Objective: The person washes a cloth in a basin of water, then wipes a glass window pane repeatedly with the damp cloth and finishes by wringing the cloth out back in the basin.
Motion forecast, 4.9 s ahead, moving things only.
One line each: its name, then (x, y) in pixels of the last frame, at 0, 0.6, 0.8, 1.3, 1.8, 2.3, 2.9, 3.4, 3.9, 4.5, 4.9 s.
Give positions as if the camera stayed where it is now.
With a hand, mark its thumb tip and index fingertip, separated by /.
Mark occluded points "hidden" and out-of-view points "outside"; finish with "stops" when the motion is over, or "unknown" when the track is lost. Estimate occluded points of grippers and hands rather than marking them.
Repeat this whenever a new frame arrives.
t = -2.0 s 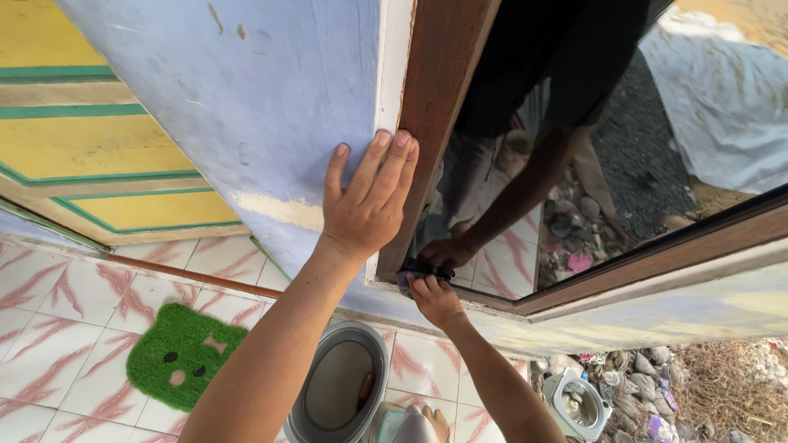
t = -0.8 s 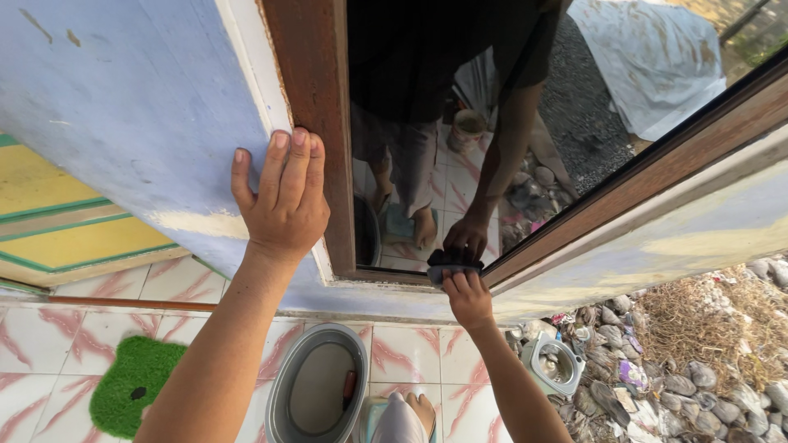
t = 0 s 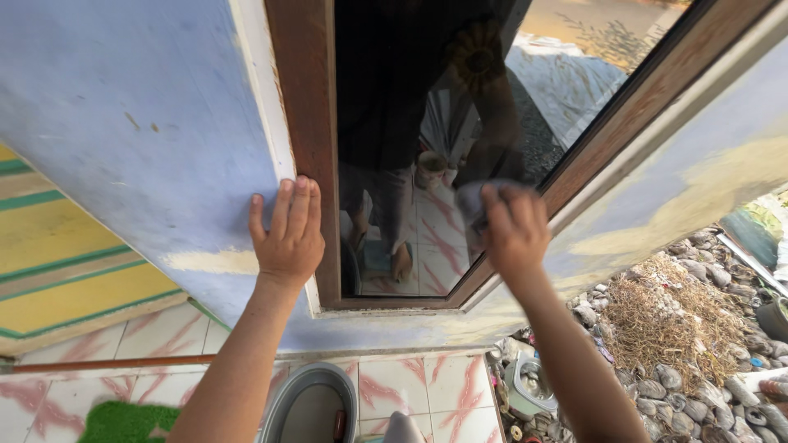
blue and grey cloth: (486, 203) (382, 177) (389, 250) (371, 349) (341, 383) (312, 379) (323, 370) (326, 367) (332, 369) (334, 392) (342, 365)
left hand: (304, 206)/(314, 183) (311, 228)/(321, 199) (316, 233)/(321, 201) (347, 340)/(358, 328) (326, 399)/(322, 388) (292, 382)/(273, 384) (328, 384)/(315, 368) (334, 385)/(318, 369) (338, 377)/(326, 371) (329, 372)/(324, 370) (339, 377)/(326, 365)
right hand: (495, 212)/(489, 192) (405, 179)/(383, 159) (404, 254)/(389, 238) (380, 342)/(368, 330) (362, 351)/(357, 355) (334, 354)/(345, 346) (328, 377)/(324, 354) (333, 365)/(330, 348) (328, 366)/(332, 362) (353, 361)/(349, 354) (343, 361)/(337, 357)

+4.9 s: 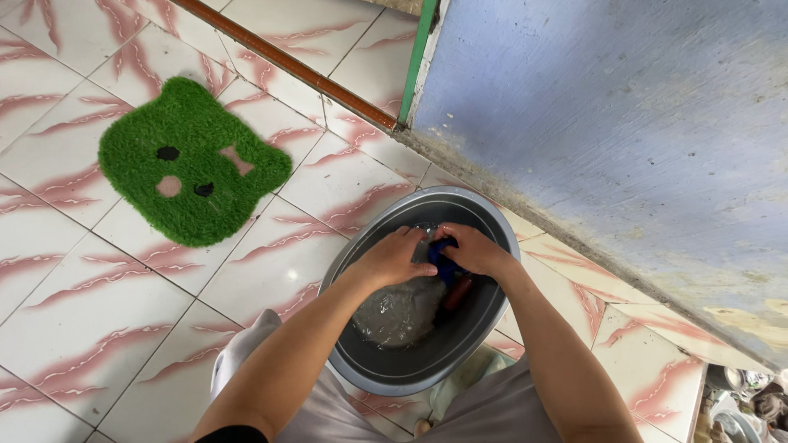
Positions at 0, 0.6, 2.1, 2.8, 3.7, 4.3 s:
blue and grey cloth: (442, 257) (425, 251) (433, 257) (456, 239) (432, 245) (436, 268)
left hand: (431, 267)/(422, 239) (412, 233)/(406, 223) (410, 243)/(415, 239) (437, 262)/(432, 251) (436, 227)/(418, 203) (426, 262)/(440, 245)
right hand: (444, 253)/(439, 242) (464, 244)/(471, 235) (458, 253)/(451, 238) (480, 230)/(478, 226) (422, 276)/(417, 259) (427, 292)/(428, 275)

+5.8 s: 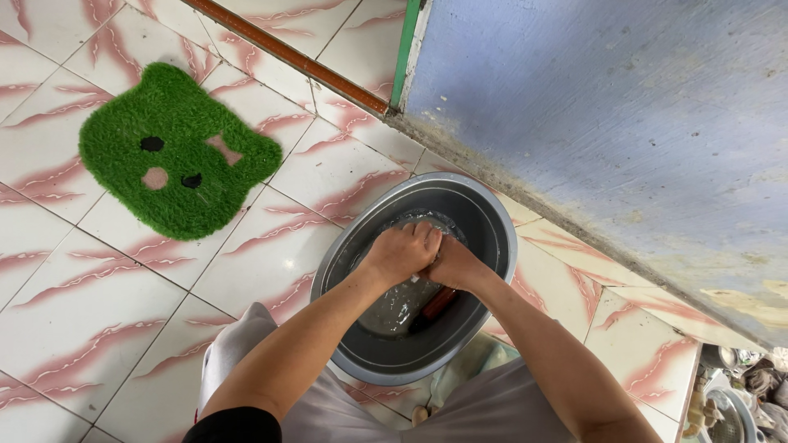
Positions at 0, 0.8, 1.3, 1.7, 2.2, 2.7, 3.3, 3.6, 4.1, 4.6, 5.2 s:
blue and grey cloth: (433, 256) (427, 243) (432, 258) (426, 251) (419, 253) (429, 224) (449, 214) (431, 222) (424, 233) (425, 228) (404, 248)
left hand: (423, 243)/(426, 236) (416, 258)/(418, 226) (422, 246)/(421, 242) (414, 259)/(409, 253) (410, 266)/(409, 267) (425, 217)/(421, 212) (439, 243)/(421, 219) (419, 217)/(422, 212) (403, 194)/(413, 201) (401, 256)/(402, 239) (384, 289)/(388, 276)
right hand: (418, 273)/(419, 258) (427, 258)/(436, 251) (429, 274)/(436, 270) (427, 259)/(429, 244) (430, 257)/(433, 250) (436, 228)/(439, 224) (467, 199)/(459, 198) (446, 206)/(446, 203) (463, 209)/(459, 209) (441, 258)/(444, 246) (422, 311)/(421, 271)

